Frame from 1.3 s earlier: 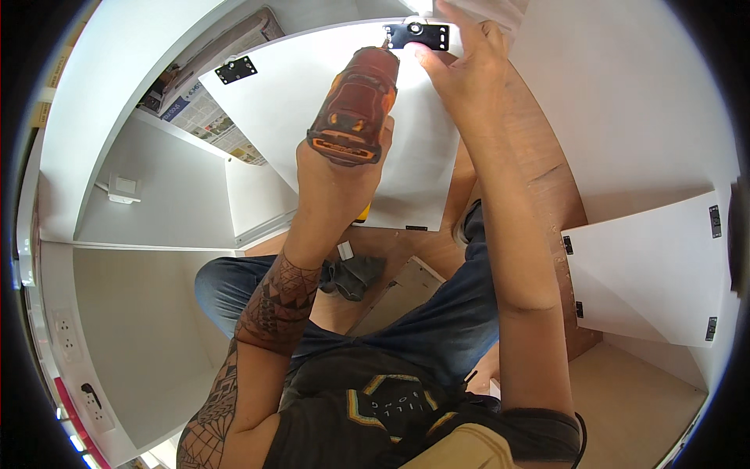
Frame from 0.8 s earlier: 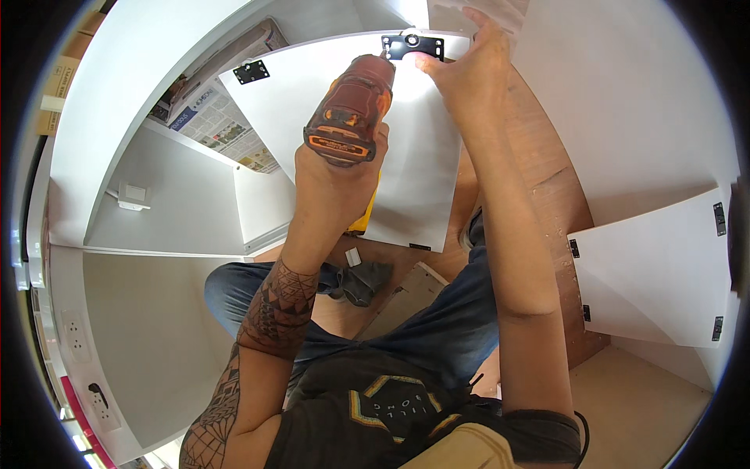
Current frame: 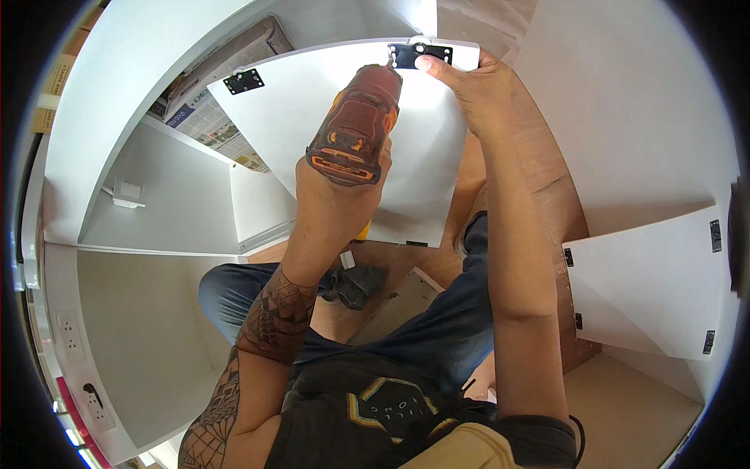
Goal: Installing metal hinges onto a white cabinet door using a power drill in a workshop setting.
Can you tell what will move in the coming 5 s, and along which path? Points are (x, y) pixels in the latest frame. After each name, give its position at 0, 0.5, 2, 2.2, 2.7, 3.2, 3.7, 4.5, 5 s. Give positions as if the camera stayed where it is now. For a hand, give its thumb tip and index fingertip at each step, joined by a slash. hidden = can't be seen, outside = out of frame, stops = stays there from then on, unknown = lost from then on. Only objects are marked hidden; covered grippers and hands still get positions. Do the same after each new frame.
red and orange cordless drill: (356, 125) (354, 127) (352, 124) (352, 123) (356, 122) (354, 120) (347, 184) (356, 237) (371, 263)
left hand: (388, 151)/(375, 138) (388, 151)/(377, 138) (386, 150)/(374, 138) (387, 148)/(374, 136) (390, 145)/(378, 132) (391, 140)/(378, 124) (378, 196)/(367, 177) (381, 252)/(373, 237) (391, 279)/(380, 256)
right hand: (421, 61)/(435, 54) (418, 62)/(434, 55) (417, 63)/(427, 46) (419, 57)/(425, 46) (421, 57)/(426, 44) (421, 60)/(436, 53) (422, 60)/(444, 38) (424, 67)/(431, 36) (431, 65)/(462, 27)

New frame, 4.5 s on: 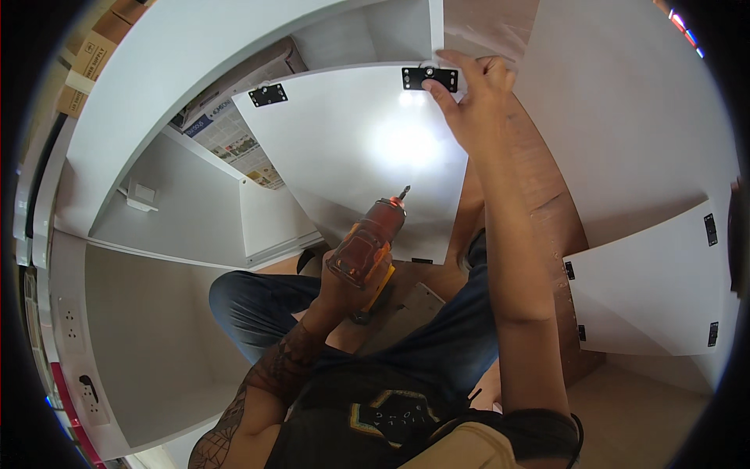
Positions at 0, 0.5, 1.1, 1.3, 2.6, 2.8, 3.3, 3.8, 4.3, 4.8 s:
red and orange cordless drill: (368, 243) (380, 270) (351, 228) (360, 227) (382, 187) (376, 186) (325, 151) (347, 176) (361, 164) (353, 156)
left hand: (392, 256)/(384, 243) (399, 285)/(388, 264) (382, 244)/(372, 237) (390, 244)/(380, 236) (412, 205)/(400, 185) (395, 207)/(387, 177) (351, 171)/(336, 141) (362, 195)/(349, 161) (383, 187)/(372, 155) (378, 178)/(366, 148)
right hand: (430, 86)/(436, 58) (437, 85)/(464, 50) (513, 88)/(511, 89) (513, 105)/(506, 95) (482, 104)/(475, 93) (505, 97)/(496, 93) (491, 71)/(495, 55) (480, 82)/(484, 76) (443, 101)/(431, 99) (430, 96)/(415, 98)

